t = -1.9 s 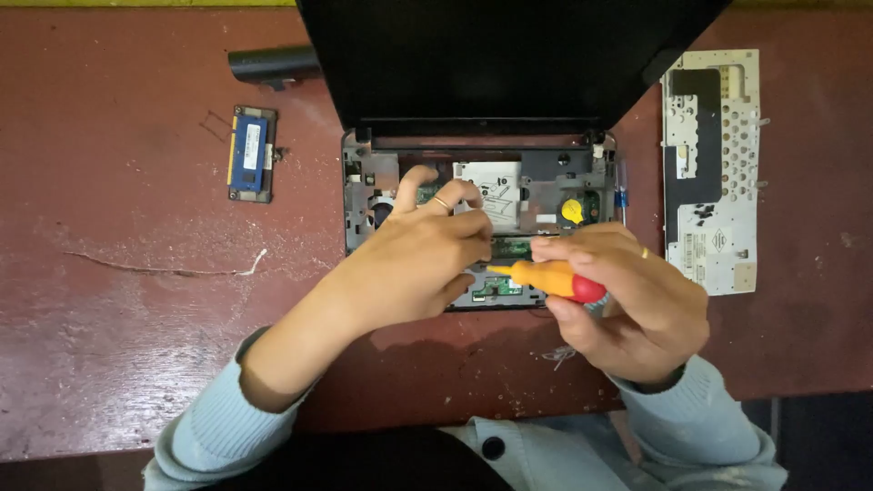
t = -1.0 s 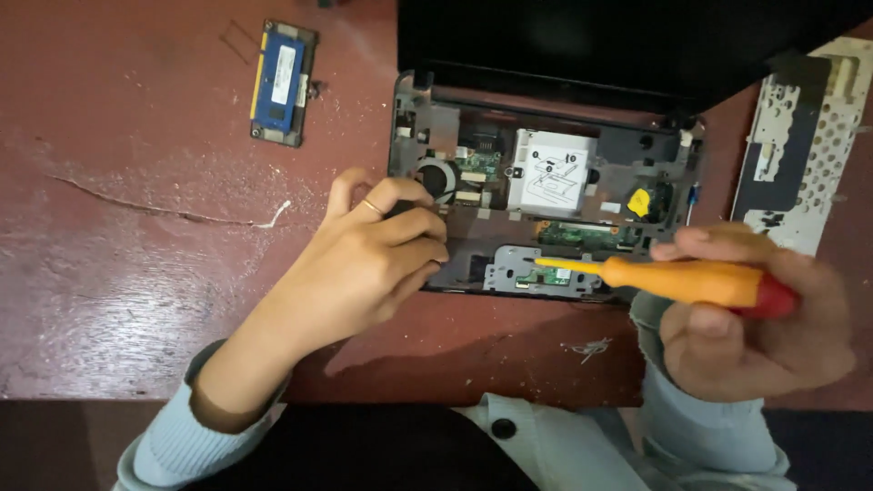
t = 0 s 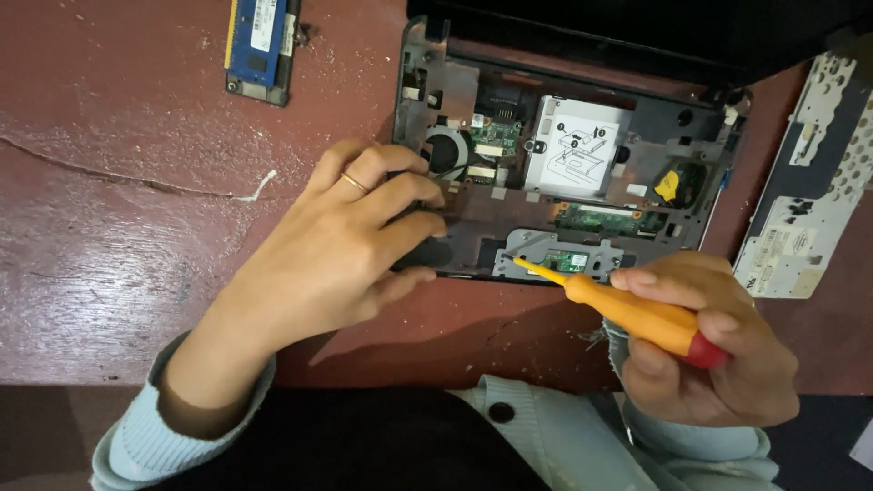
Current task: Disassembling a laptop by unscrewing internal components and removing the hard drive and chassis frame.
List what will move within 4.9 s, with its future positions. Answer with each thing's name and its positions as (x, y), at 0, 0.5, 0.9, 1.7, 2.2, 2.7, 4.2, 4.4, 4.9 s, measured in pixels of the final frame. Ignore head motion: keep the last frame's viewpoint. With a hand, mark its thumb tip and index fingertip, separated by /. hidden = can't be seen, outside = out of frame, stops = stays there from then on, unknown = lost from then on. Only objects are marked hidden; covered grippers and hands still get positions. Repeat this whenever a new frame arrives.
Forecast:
orange screwdriver with red cap: (628, 311) (564, 357) (519, 378) (570, 328) (565, 335) (581, 328) (582, 337) (593, 330) (573, 328)
left hand: (429, 277)/(436, 226) (425, 279)/(435, 227) (423, 276)/(430, 225) (431, 280)/(434, 230) (427, 286)/(461, 222) (589, 368)/(572, 296) (570, 356)/(577, 315) (562, 331)/(588, 316) (570, 352)/(569, 313)
right hand: (643, 339)/(713, 309) (545, 423)/(567, 412) (503, 431)/(508, 474) (554, 399)/(559, 363) (572, 392)/(571, 368) (600, 365)/(612, 329) (570, 412)/(584, 354) (610, 364)/(619, 317) (555, 428)/(590, 331)

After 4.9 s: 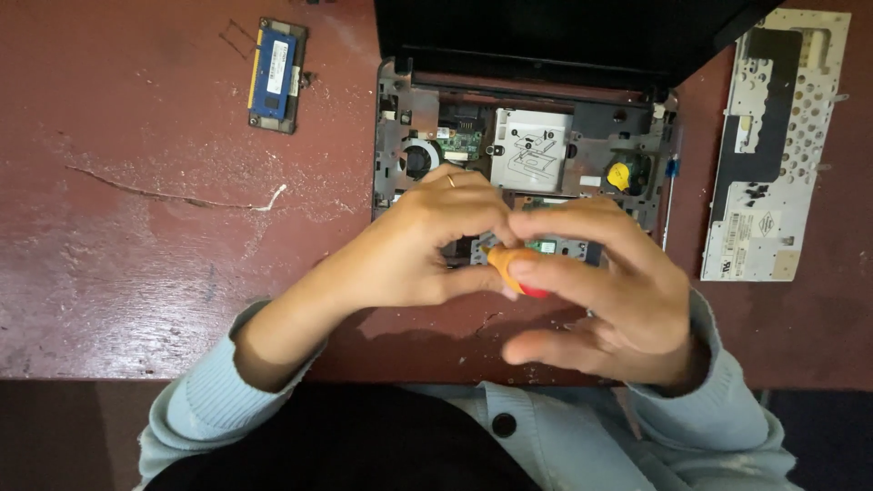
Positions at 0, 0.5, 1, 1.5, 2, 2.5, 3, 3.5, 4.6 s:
orange screwdriver with red cap: (511, 269) (521, 250) (563, 232) (631, 212) (723, 260) (710, 307) (695, 297) (692, 292) (651, 280)
left hand: (518, 298)/(512, 261) (477, 273)/(495, 221) (470, 259)/(476, 243) (422, 226)/(414, 234) (406, 228)/(418, 192) (379, 264)/(409, 183) stops
right hand: (502, 356)/(515, 258) (519, 276)/(529, 275) (556, 246)/(588, 198) (635, 227)/(714, 183) (761, 270)/(776, 241) (724, 327)/(798, 327) (706, 317)/(776, 305) (694, 305)/(771, 295) (679, 312)/(689, 285)

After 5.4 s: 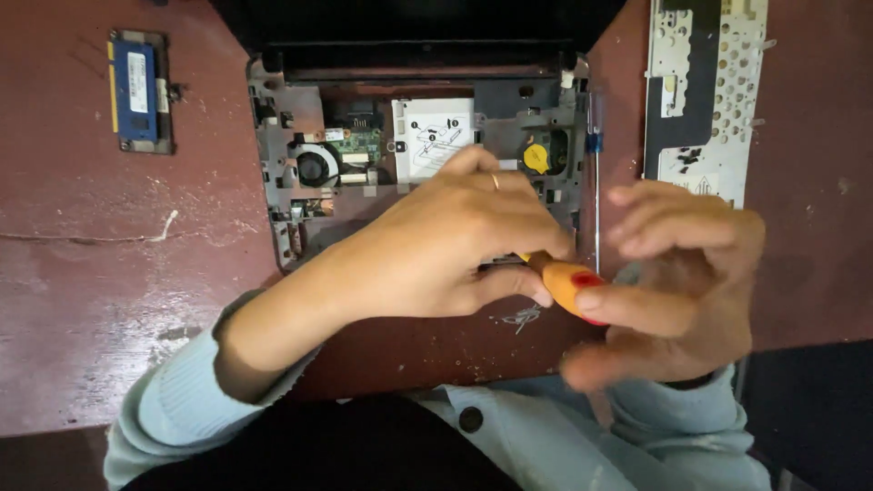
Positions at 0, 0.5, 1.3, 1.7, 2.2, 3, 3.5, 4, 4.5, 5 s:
orange screwdriver with red cap: (565, 284) (567, 272) (564, 270) (563, 272) (570, 273) (579, 271) (621, 267) (674, 255) (631, 210) (734, 187)
left hand: (552, 304)/(559, 272) (559, 332)/(557, 262) (561, 314)/(550, 255) (566, 316)/(550, 254) (550, 308)/(576, 273) (504, 305)/(550, 241) (491, 270)/(509, 238) (367, 250)/(361, 232) (316, 256)/(312, 245) (331, 302)/(316, 204)
right hand: (558, 369)/(590, 294) (569, 312)/(594, 287) (569, 300)/(588, 288) (561, 318)/(588, 283) (571, 311)/(609, 259) (597, 287)/(601, 271) (662, 289)/(676, 246) (753, 276)/(720, 249) (706, 246)/(681, 212) (780, 150)/(841, 114)

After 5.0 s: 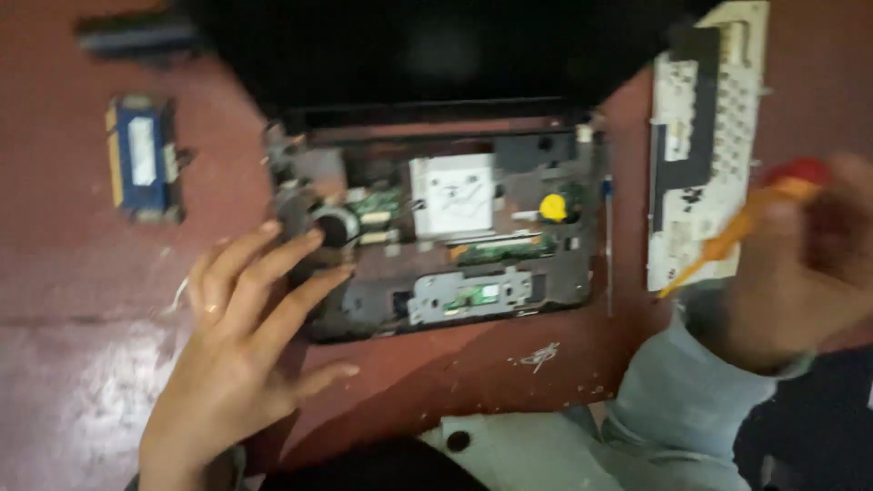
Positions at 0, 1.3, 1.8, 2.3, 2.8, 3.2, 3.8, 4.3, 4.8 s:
orange screwdriver with red cap: (739, 229) (626, 206) stops
silver metal touchpad bracket: (471, 295) (469, 297) (474, 298) (485, 305) (500, 317) (419, 346) (245, 206) (204, 166) (227, 148)
left hand: (357, 365)/(341, 272) (380, 340)/(348, 254) (379, 343)/(346, 254) (466, 353)/(456, 265) (479, 371)/(411, 272) (392, 420)/(406, 365) (231, 234)/(202, 173) (186, 220)/(200, 193) (220, 217)/(231, 189)
right hand: (783, 199)/(841, 170) (513, 316)/(526, 277) (520, 313)/(533, 277) (520, 325)/(539, 285) (551, 354)/(583, 298) (474, 375)/(508, 328) (438, 301)/(458, 277) (448, 258)/(453, 245) (451, 252)/(445, 243)

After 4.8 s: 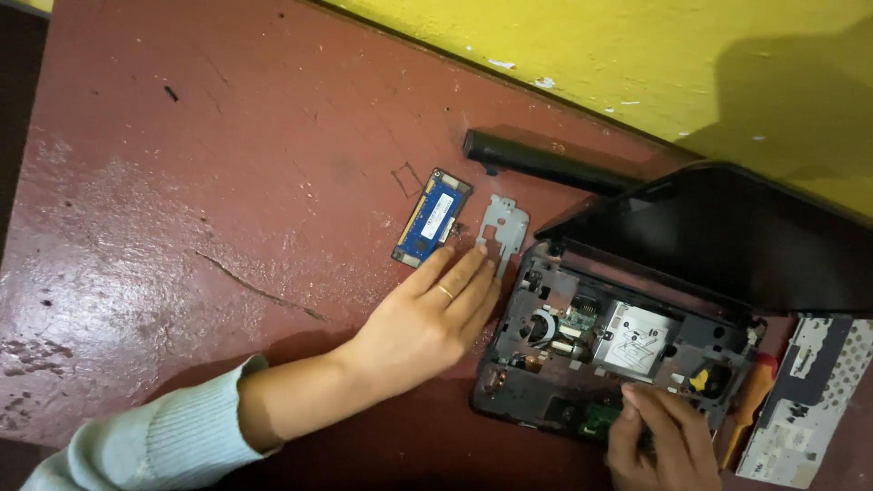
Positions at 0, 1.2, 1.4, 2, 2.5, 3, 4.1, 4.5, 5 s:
dark laptop chassis frame with green touchpad board: (614, 371) (614, 371) (614, 371) (614, 371) (614, 371) (614, 371) (622, 384) (673, 423) outside
left hand: (480, 300)/(497, 282) (450, 315)/(476, 187) (451, 310)/(471, 184) (460, 310)/(483, 213) (473, 344)/(487, 264) (536, 446)/(559, 344) (556, 458)/(567, 375) outside/(637, 423) outside/(776, 455)
right hand: (635, 399)/(626, 387) (641, 399)/(633, 390) (644, 397)/(634, 389) (653, 393)/(640, 386) (715, 428)/(711, 414) (645, 470)/(702, 438) (708, 474)/(751, 440) outside/(821, 435) outside

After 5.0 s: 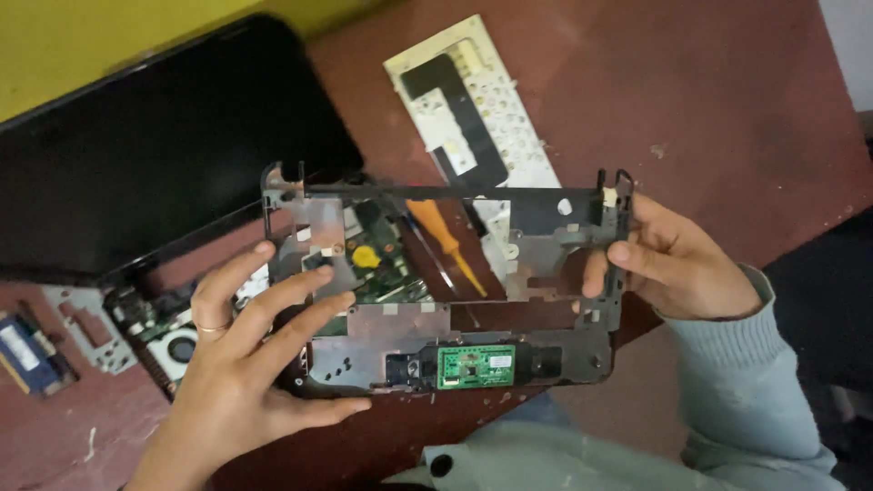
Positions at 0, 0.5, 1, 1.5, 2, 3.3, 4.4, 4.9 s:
orange screwdriver with red cap: (442, 239) (442, 239) (442, 239) (442, 239) (442, 239) (442, 239) (453, 262) (428, 277)
dark laptop chassis frame with green touchpad board: (450, 289) (566, 224) (629, 143) (616, 136) (617, 130) (609, 104) stops
left hand: (373, 397)/(347, 299) (439, 347)/(393, 207) (438, 311)/(422, 206) (435, 286)/(430, 205) (410, 270)/(415, 222) (279, 392)/(249, 341) (314, 389)/(282, 338) (309, 386)/(282, 337)
right hand: (612, 250)/(577, 223) (745, 236)/(719, 183) (750, 189)/(742, 157) (718, 194)/(707, 177) (732, 210)/(724, 186) (591, 251)/(615, 197) (481, 285)/(455, 295) (437, 292)/(437, 266)

